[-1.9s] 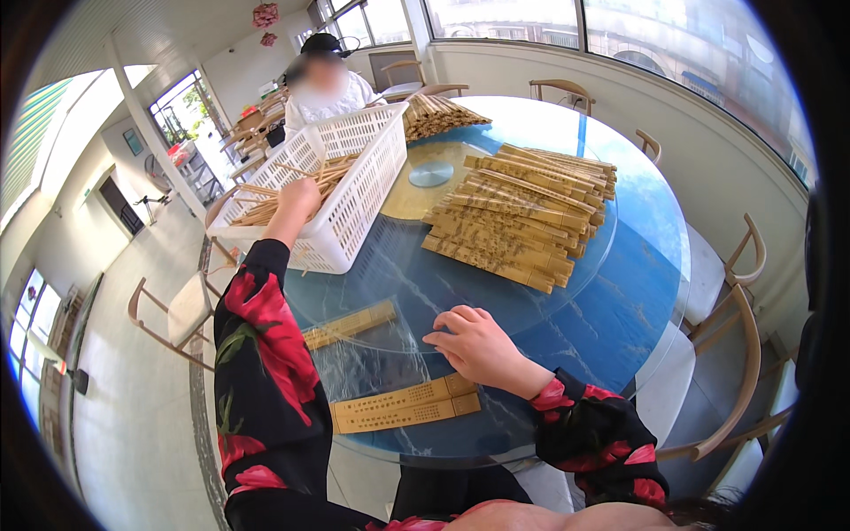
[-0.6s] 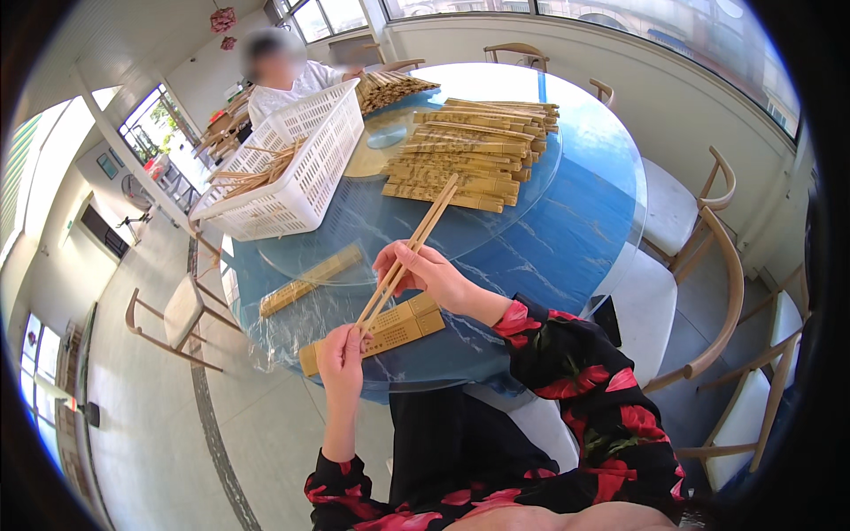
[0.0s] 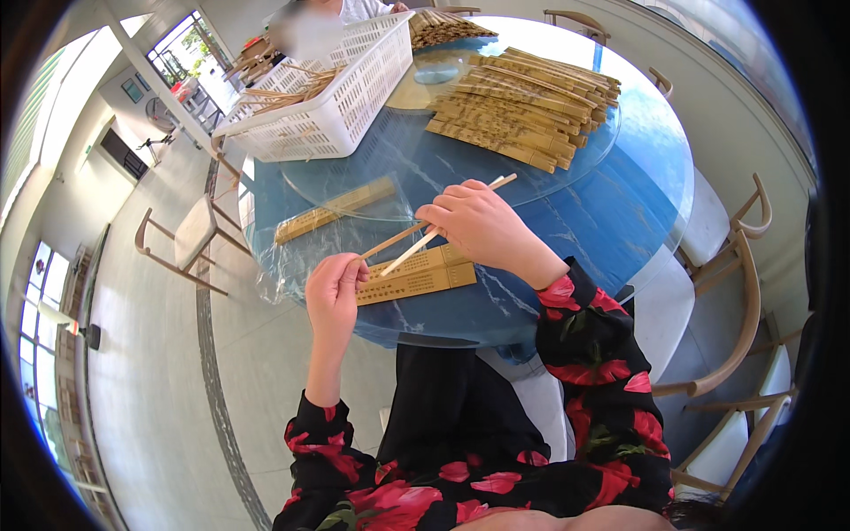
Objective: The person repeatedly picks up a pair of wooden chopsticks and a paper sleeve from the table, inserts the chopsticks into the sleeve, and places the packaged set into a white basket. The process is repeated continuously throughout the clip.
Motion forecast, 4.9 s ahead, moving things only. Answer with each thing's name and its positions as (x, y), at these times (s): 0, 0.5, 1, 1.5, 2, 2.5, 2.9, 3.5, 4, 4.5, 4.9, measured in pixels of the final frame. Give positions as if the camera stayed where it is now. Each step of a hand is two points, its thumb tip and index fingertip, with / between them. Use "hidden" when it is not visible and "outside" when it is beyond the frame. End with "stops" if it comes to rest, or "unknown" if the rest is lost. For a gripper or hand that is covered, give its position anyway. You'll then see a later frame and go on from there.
wooden chopstick: (432, 219) (459, 234) (460, 233) (457, 228) (453, 226) (440, 232) (439, 246) (442, 249) (434, 178) (426, 206) (410, 237)
wooden chopstick: (445, 226) (462, 239) (463, 237) (459, 235) (451, 233) (435, 241) (440, 251) (438, 254) (443, 177) (437, 204) (425, 233)
brown printed paper sleeve: (405, 267) (391, 273) (386, 276) (389, 275) (386, 272) (383, 276) (385, 275) (392, 277) (352, 240) (379, 238) (379, 261)
stack of brown paper sleeves: (406, 284) (406, 284) (406, 284) (390, 284) stops
left hand: (353, 261)/(357, 262) (409, 296)/(406, 275) (407, 291)/(409, 274) (396, 292)/(402, 272) (391, 290)/(397, 274) (397, 290)/(391, 273) (390, 293)/(382, 273) (391, 292)/(387, 272) (351, 256)/(349, 252) (376, 248)/(379, 247) (410, 258)/(418, 261)
right hand: (433, 219)/(422, 212) (441, 244)/(454, 239) (444, 242)/(456, 237) (439, 240)/(450, 234) (424, 262)/(439, 238) (433, 251)/(430, 238) (429, 279)/(428, 252) (428, 272)/(440, 256) (437, 206)/(447, 209) (440, 230)/(451, 233) (444, 258)/(449, 267)

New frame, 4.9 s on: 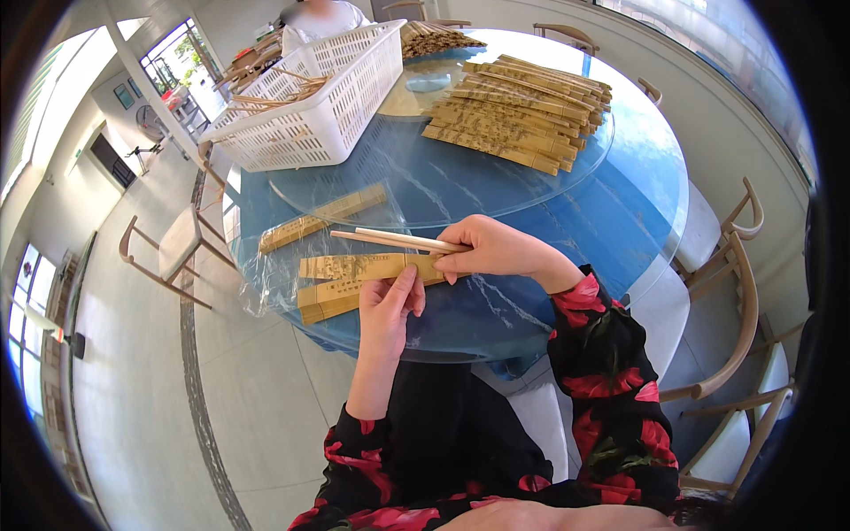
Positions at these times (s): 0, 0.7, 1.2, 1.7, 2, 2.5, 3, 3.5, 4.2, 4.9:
wooden chopstick: (405, 244) (422, 226) (408, 244) (411, 248) (423, 251) (421, 230) (487, 228) (502, 237) (476, 252) (443, 219)
wooden chopstick: (421, 240) (433, 226) (420, 242) (423, 247) (442, 252) (436, 228) (506, 216) (517, 227) (466, 251) (491, 167)
brown printed paper sleeve: (375, 267) (366, 237) (367, 276) (370, 279) (367, 285) (368, 283) (359, 287) (361, 286) (363, 278) (336, 293)
left hand: (404, 267)/(413, 270) (435, 287)/(426, 272) (416, 280)/(412, 252) (417, 278)/(418, 256) (420, 279)/(418, 258) (419, 274)/(414, 255) (411, 264)/(399, 247) (419, 270)/(409, 250) (408, 261)/(406, 262) (374, 250)/(375, 251)
right hand: (442, 266)/(447, 276) (443, 245)/(447, 244) (433, 267)/(431, 267) (428, 269)/(437, 271) (430, 269)/(439, 265) (435, 248)/(448, 245) (497, 225)/(495, 235) (496, 235)/(495, 244) (443, 261)/(447, 257) (494, 185)/(477, 178)

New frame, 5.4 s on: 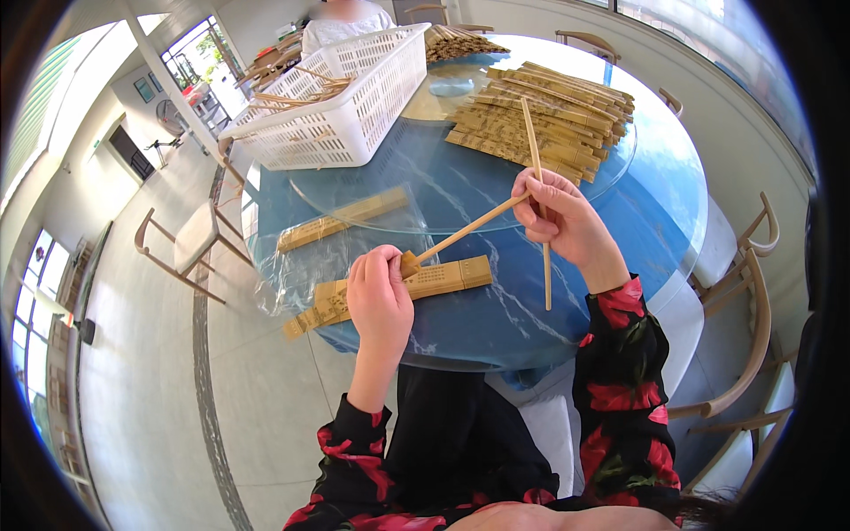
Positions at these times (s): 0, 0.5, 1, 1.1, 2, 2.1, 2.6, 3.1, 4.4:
wooden chopstick: (541, 202) (495, 275) (519, 221) (518, 234) (488, 228) (484, 222) (447, 255) hidden hidden
brown printed paper sleeve: (352, 296) (369, 268) (365, 287) (364, 288) (368, 297) (366, 299) (367, 301) (383, 284) (514, 143)
left hand: (395, 257)/(395, 257) (439, 266)/(440, 263) (420, 256)/(419, 257) (417, 257)/(415, 257) (409, 258)/(411, 254) (403, 257)/(405, 254) (413, 260)/(416, 260) (450, 276)/(453, 263) (445, 264)/(449, 249)
right hand: (530, 180)/(515, 196) (454, 278)/(463, 276) (500, 225)/(487, 220) (494, 242)/(481, 238) (527, 166)/(533, 168) (536, 164)/(528, 179) (488, 222)/(474, 233) (465, 282)/(460, 288) (582, 155)/(580, 151)

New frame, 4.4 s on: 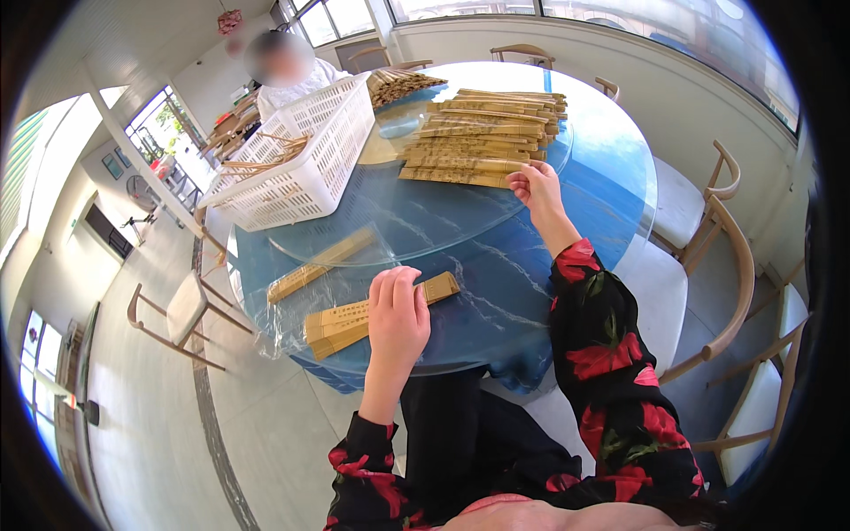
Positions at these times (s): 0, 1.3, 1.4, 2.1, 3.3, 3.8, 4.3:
left hand: (416, 287)/(415, 273) (294, 198)/(284, 199) (296, 196)/(287, 198) (303, 173)/(302, 183) (259, 164)/(254, 167) (253, 139)/(249, 142) (287, 169)/(286, 172)
right hand: (522, 162)/(521, 159) (463, 230)/(455, 229) (464, 231)/(456, 230) (456, 238)/(449, 240) (452, 235)/(446, 238) (448, 245)/(442, 248) (447, 254)/(440, 257)

